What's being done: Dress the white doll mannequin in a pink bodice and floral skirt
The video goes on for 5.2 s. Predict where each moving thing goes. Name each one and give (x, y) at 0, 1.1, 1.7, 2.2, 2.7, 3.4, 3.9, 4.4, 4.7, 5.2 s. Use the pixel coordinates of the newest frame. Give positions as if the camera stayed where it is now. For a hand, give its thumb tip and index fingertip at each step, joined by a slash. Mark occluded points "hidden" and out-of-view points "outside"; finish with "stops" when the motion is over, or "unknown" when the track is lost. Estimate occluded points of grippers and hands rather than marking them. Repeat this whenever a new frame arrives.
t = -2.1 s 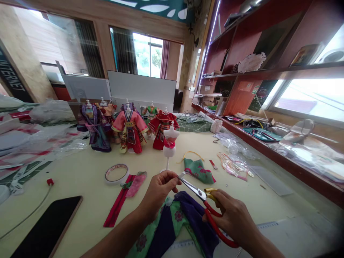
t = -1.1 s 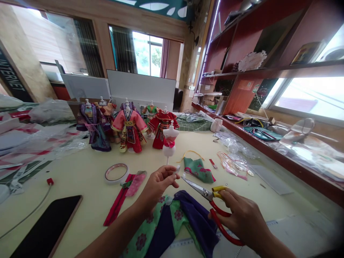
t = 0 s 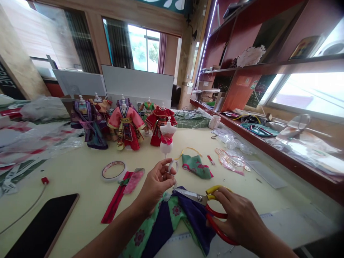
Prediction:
red and yellow handled scissors: (209, 202) (237, 208) (247, 218) (247, 218) (247, 218) (247, 218) (247, 218) (247, 218) (247, 218) hidden
small white tape roll: (173, 167) (170, 168) (170, 168) (175, 171) (176, 174) (149, 133) (156, 125) stops
left hand: (178, 179)/(173, 160) (175, 175)/(171, 162) (174, 180)/(171, 164) (178, 187)/(178, 169) (178, 188)/(180, 171) (163, 143)/(151, 129) (166, 136)/(157, 123) (166, 133)/(158, 120) stops
right hand: (211, 211)/(212, 200) (243, 214)/(239, 203) (188, 183)/(185, 182) (186, 186)/(182, 186) (186, 186)/(186, 193) (185, 145)/(184, 147) (176, 135)/(173, 136) stops

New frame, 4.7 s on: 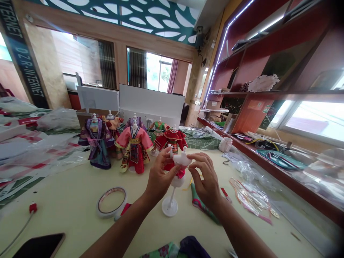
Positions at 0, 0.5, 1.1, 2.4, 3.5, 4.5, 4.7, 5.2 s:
right hand: (193, 168)/(189, 169) (192, 167)/(188, 169) (191, 166)/(187, 168) (189, 167)/(186, 169) (188, 168)/(184, 168) (187, 167)/(190, 162) (187, 166)/(192, 159) (188, 165)/(193, 158)

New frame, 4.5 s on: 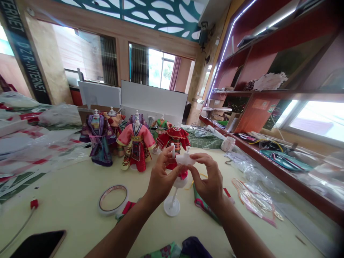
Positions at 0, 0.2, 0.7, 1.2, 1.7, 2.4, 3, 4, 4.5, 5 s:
small white tape roll: (173, 150) (173, 150) (174, 150) (174, 150) (173, 151) (169, 155) (170, 160) hidden hidden hidden
left hand: (184, 165)/(174, 147) (184, 166)/(174, 148) (185, 166)/(175, 148) (184, 167)/(174, 147) (184, 166)/(174, 147) (178, 168)/(170, 151) (180, 174)/(172, 155) (184, 176)/(176, 156) (184, 173)/(175, 157) (182, 173)/(176, 157)
right hand: (192, 166)/(196, 162) (192, 166)/(198, 159) (193, 164)/(199, 157) (192, 167)/(199, 156) (192, 167)/(195, 156) (197, 169)/(196, 157) (185, 184)/(186, 178) (189, 183)/(185, 184) (186, 182)/(182, 183) (185, 181)/(181, 182)

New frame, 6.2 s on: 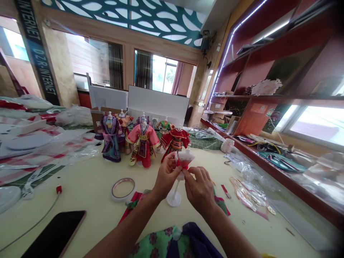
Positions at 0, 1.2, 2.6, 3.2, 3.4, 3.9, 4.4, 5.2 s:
small white tape roll: hidden (167, 166) (163, 166) (171, 150) (177, 149) (179, 150) (179, 150) (166, 159)
left hand: (184, 165)/(177, 153) (175, 170)/(167, 160) (171, 170)/(165, 161) (184, 162)/(171, 146) (189, 161)/(177, 146) (190, 163)/(178, 146) (191, 164)/(179, 147) (168, 165)/(165, 156)
right hand: (188, 177)/(182, 170) (194, 145)/(194, 144) (192, 149)/(189, 146) (190, 147)/(187, 144) (189, 147)/(186, 142) (188, 156)/(189, 150) (191, 152)/(190, 149) (199, 150)/(200, 145)

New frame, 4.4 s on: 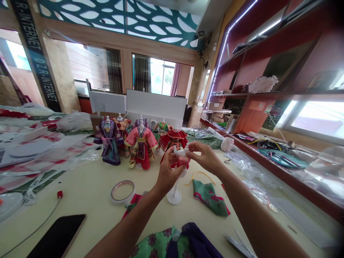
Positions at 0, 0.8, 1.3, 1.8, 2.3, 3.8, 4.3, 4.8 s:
small white tape roll: (175, 150) (162, 160) (179, 209) (182, 218) (189, 227) (111, 227) (108, 233) (108, 233)
green floral and purple doll garment: (175, 243) (175, 243) (175, 243) (175, 243) (175, 243) (175, 243) outside outside
left hand: (187, 164)/(175, 147) (164, 166)/(161, 157) (177, 218)/(180, 202) (179, 235)/(185, 217) (182, 246)/(187, 218) (111, 236)/(113, 232) (158, 252)/(157, 241) (141, 239)/(138, 243)
right hand: (186, 153)/(186, 149) (194, 150)/(195, 145) (193, 211)/(191, 204) (187, 222)/(185, 215) (188, 229)/(187, 217) (194, 211)/(191, 211) (194, 227)/(191, 228) (199, 226)/(200, 227)

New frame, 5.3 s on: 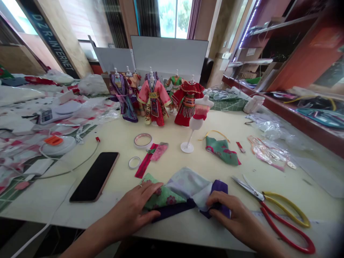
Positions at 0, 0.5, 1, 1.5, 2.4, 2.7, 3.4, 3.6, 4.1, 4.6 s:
green floral and purple doll garment: (184, 192) (186, 192) (190, 193) (207, 196) (203, 158) (206, 136) (204, 117) (206, 114) (207, 109) (206, 108)
left hand: (155, 212)/(164, 187) (167, 196)/(168, 201) (171, 166)/(173, 165) (173, 164)/(171, 168) (179, 139)/(176, 141) (181, 122)/(179, 125) (190, 110)/(186, 114) (191, 110)/(188, 115) (191, 110)/(188, 114) (190, 107)/(190, 109)
right hand: (211, 210)/(207, 208) (213, 211)/(207, 204) (222, 183)/(219, 187) (235, 169)/(233, 174) (238, 141)/(234, 146) (235, 129)/(234, 134) (228, 115)/(226, 118) (229, 112)/(228, 115) (228, 107)/(227, 110) (226, 103)/(226, 106)

